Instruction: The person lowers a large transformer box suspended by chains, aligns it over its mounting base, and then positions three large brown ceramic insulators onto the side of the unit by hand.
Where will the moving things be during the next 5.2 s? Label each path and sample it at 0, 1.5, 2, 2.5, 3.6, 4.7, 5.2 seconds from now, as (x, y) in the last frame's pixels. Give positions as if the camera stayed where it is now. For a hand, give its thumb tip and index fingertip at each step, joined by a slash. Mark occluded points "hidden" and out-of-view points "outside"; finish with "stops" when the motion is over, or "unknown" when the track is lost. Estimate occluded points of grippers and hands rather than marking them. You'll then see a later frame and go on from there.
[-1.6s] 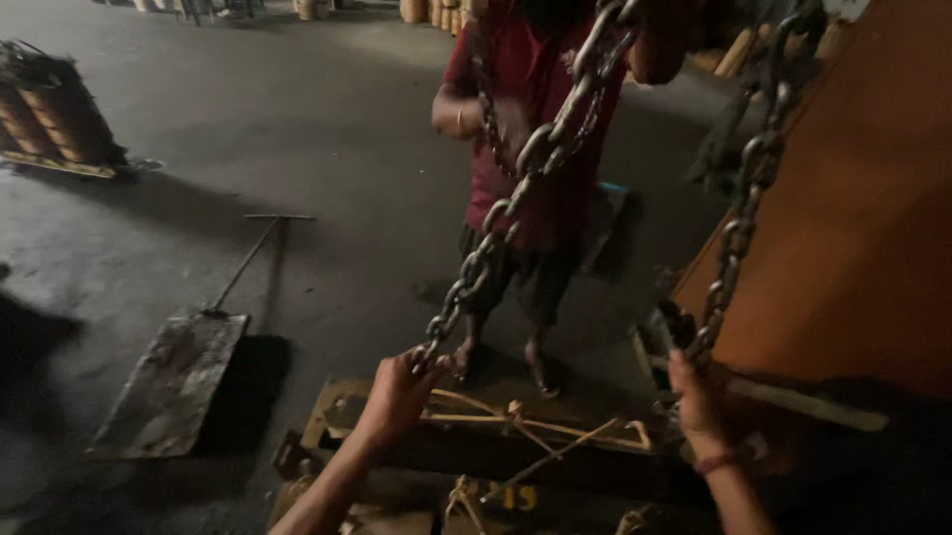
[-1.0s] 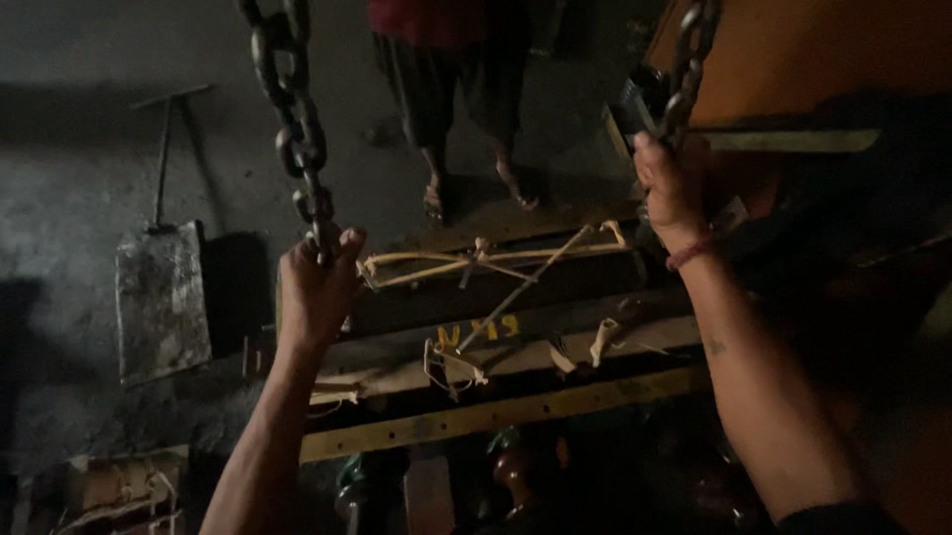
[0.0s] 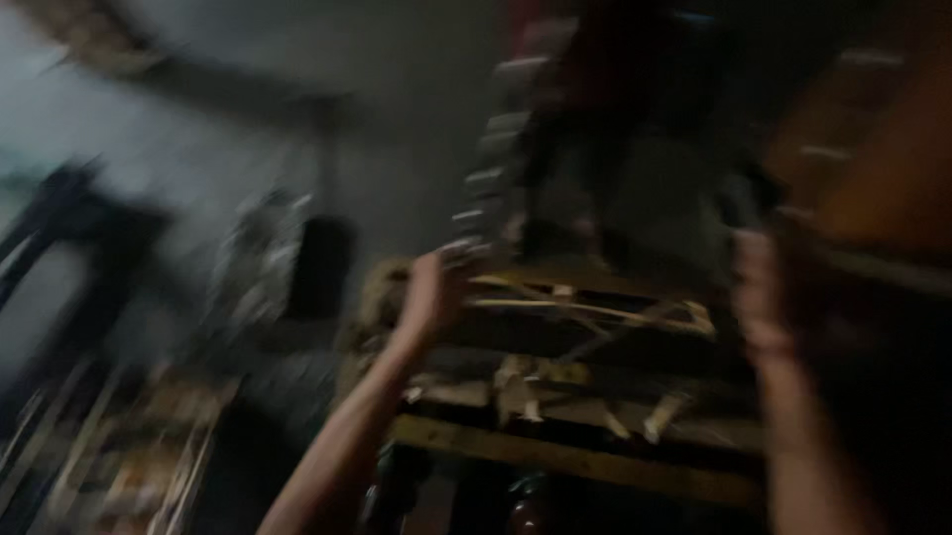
transformer core assembly with wire leads: (550, 357) (540, 367) (580, 359) (591, 355) (575, 347) (568, 359) (569, 338)
steel lifting chain: (503, 141) (597, 137) (411, 159) (413, 173) (411, 155) (364, 170) (392, 138)
steel lifting chain: (818, 149) hidden (716, 130) (703, 132) (712, 155) (622, 128) (661, 142)
left hand: (463, 264)/(474, 250) (478, 277)/(479, 280) (428, 235)/(436, 265) (457, 249)/(457, 273) (456, 252)/(454, 280) (415, 253)/(418, 273) (445, 244)/(440, 267)
right hand: (628, 225)/(645, 257) (658, 226)/(660, 253) (719, 231)/(715, 269) (708, 237)/(703, 273) (709, 238)/(713, 273) (674, 254)/(679, 287) (688, 228)/(688, 266)

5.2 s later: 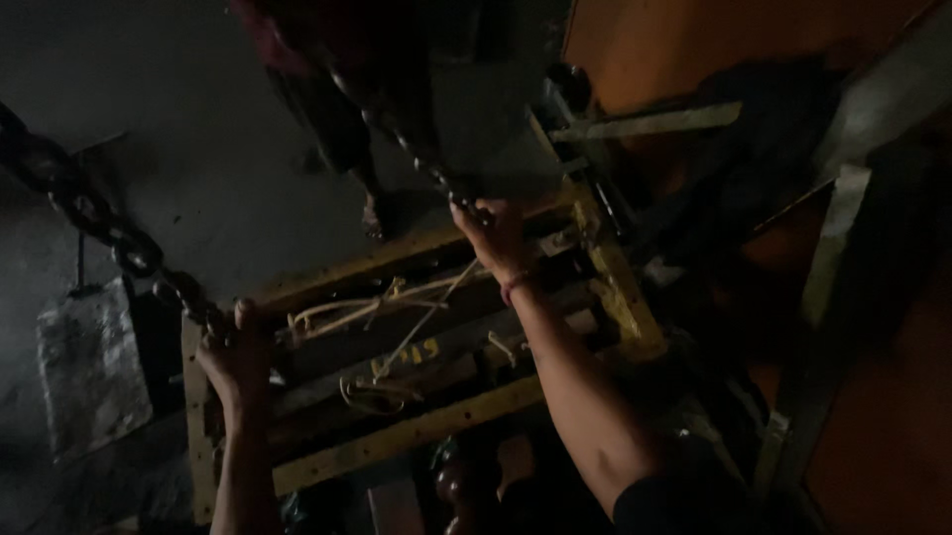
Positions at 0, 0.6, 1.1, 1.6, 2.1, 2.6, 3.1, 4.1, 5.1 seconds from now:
transformer core assembly with wire leads: (405, 349) (410, 361) (456, 345) (443, 342) (427, 372) (430, 368) (426, 364) (435, 376) (438, 365)
steel lifting chain: (107, 230) (116, 162) (399, 171) (391, 184) (175, 207) (183, 214) (332, 200) (430, 134) (218, 183)
steel lifting chain: (394, 131) (390, 93) (417, 101) (442, 107) (466, 114) (479, 127) (566, 128) (580, 114) (459, 136)
left hand: (244, 310)/(250, 335) (248, 325)/(259, 354) (369, 278)/(358, 265) (362, 288)/(354, 292) (286, 331)/(298, 371) (291, 329)/(298, 377) (329, 339)/(320, 324) (350, 340)/(353, 329) (319, 331)/(327, 372)
right hand: (456, 205)/(480, 235) (465, 208)/(482, 233) (411, 250)/(429, 270) (427, 247)/(443, 265) (502, 219)/(521, 246) (506, 223)/(522, 247) (524, 220)/(534, 234) (533, 227)/(546, 235) (504, 231)/(528, 260)

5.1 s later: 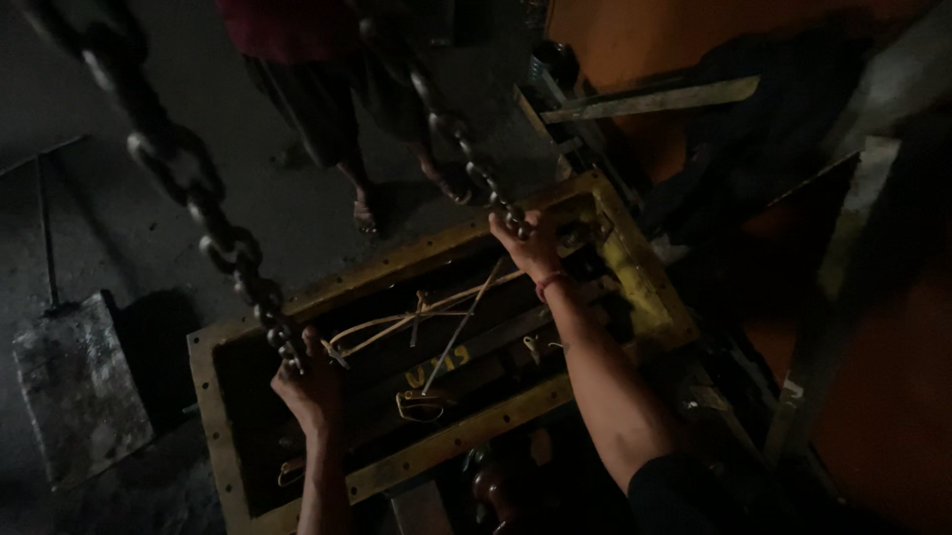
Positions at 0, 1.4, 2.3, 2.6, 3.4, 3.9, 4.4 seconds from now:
steel lifting chain: (186, 186) (229, 198) (237, 200) (313, 207) (364, 197) (410, 175) (355, 215)
steel lifting chain: (439, 119) (453, 119) (458, 136) (510, 129) (545, 116) (575, 157) (543, 139)
left hand: (310, 333)/(323, 374) (316, 336)/(326, 366) (319, 337)/(331, 364) (341, 344)/(332, 330) (335, 333)/(337, 337) (352, 322)/(347, 324) (320, 343)/(329, 332)
right hand: (493, 215)/(519, 243) (491, 222)/(516, 247) (491, 224)/(513, 251) (502, 218)/(508, 226) (508, 217)/(525, 213) (519, 210)/(539, 210) (507, 208)/(534, 208)

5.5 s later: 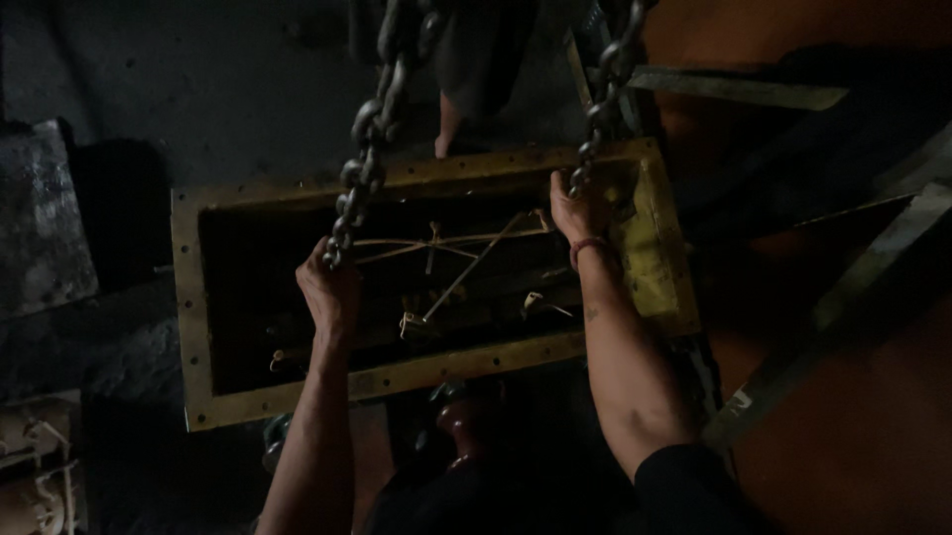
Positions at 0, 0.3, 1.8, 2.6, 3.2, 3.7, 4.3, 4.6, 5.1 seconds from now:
transformer core assembly with wire leads: (434, 290) (435, 286) (435, 285) (437, 276) (438, 258) (406, 267) stops
steel lifting chain: (372, 134) (366, 135) (320, 128) (355, 131) (385, 155) (361, 209) stops
steel lifting chain: (607, 92) (601, 96) (555, 103) (546, 131) (559, 161) stops
left hand: (338, 248)/(342, 256) (345, 243)/(347, 252) (346, 237)/(348, 262) (372, 234)/(371, 238) (370, 245)/(362, 234) (332, 360)/(326, 345) (292, 453)/(282, 446) (267, 440)/(263, 440) (265, 431)/(268, 433)
right hand: (558, 168)/(565, 192) (559, 169)/(562, 198) (546, 171)/(551, 201) (518, 210)/(533, 217) (578, 359)/(587, 351) (515, 402)/(521, 395) (514, 415)/(523, 415) (521, 436)/(528, 438) (509, 449)/(517, 456)

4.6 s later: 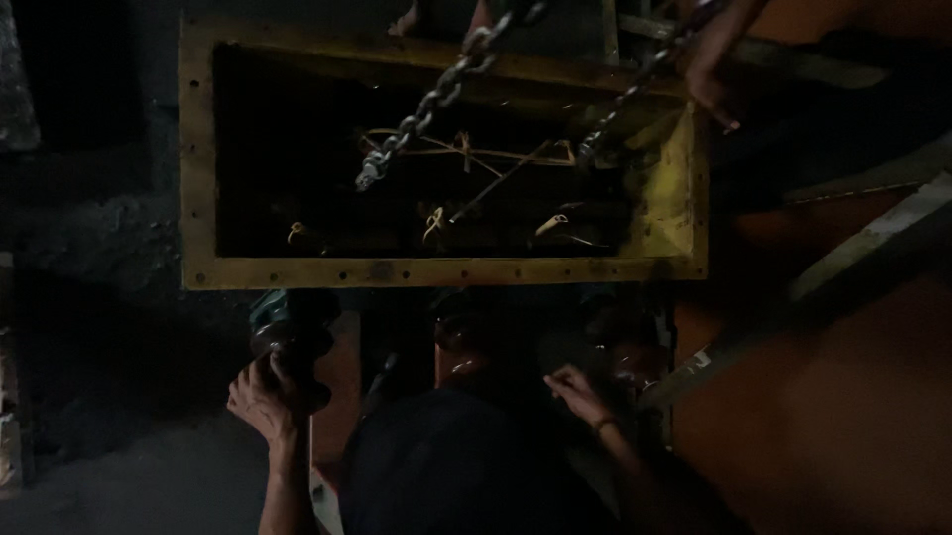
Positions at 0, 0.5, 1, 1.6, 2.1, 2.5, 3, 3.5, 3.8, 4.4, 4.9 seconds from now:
left hand: (277, 355)/(268, 355) (276, 344)/(276, 348) (279, 342)/(279, 345) (281, 340)/(282, 346) (278, 337)/(279, 340) (278, 336)/(280, 341) (280, 337)/(280, 341) (283, 341)/(284, 342) (261, 332)/(268, 343) (267, 348)/(264, 347) (412, 462)/(397, 464)
right hand: (542, 373)/(546, 376) (532, 383)/(535, 392) (526, 367)/(530, 377) (521, 381)/(528, 388) (515, 375)/(522, 381) (516, 377)/(523, 383) (517, 377)/(523, 383) (519, 372)/(522, 375) (507, 344)/(517, 342) (588, 340)/(608, 330) (605, 384)/(633, 340)

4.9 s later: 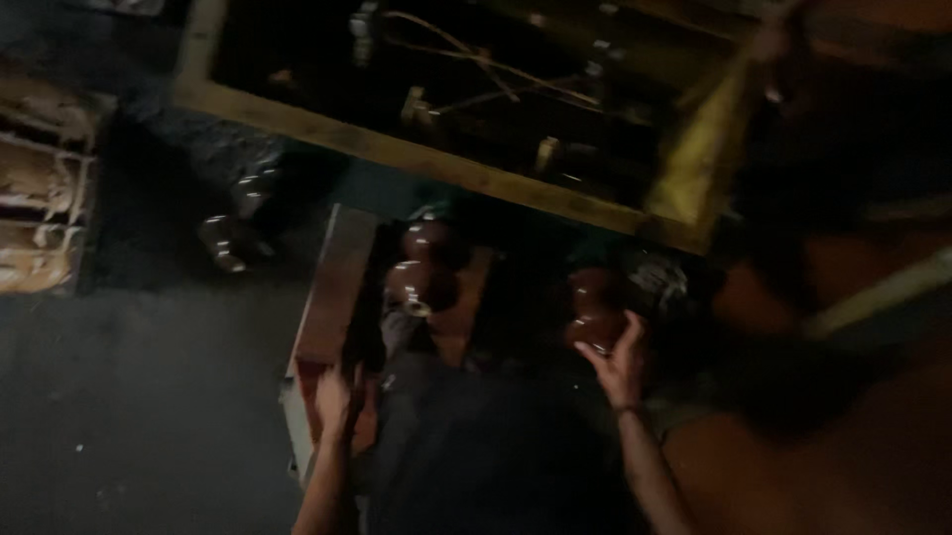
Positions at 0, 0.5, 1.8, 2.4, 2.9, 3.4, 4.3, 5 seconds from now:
left hand: (361, 360)/(348, 358) (402, 368)/(401, 353) (324, 407)/(323, 406) (152, 382)/(168, 384) (194, 369)/(210, 375) (139, 345)/(159, 350) (284, 262)/(275, 229) (290, 275)/(287, 231)
right hand: (578, 342)/(624, 306) (586, 341)/(625, 307) (584, 340)/(625, 303) (268, 295)/(288, 205) (345, 261)/(399, 217) (354, 288)/(400, 247) (416, 270)/(450, 259) (456, 274)/(488, 286)

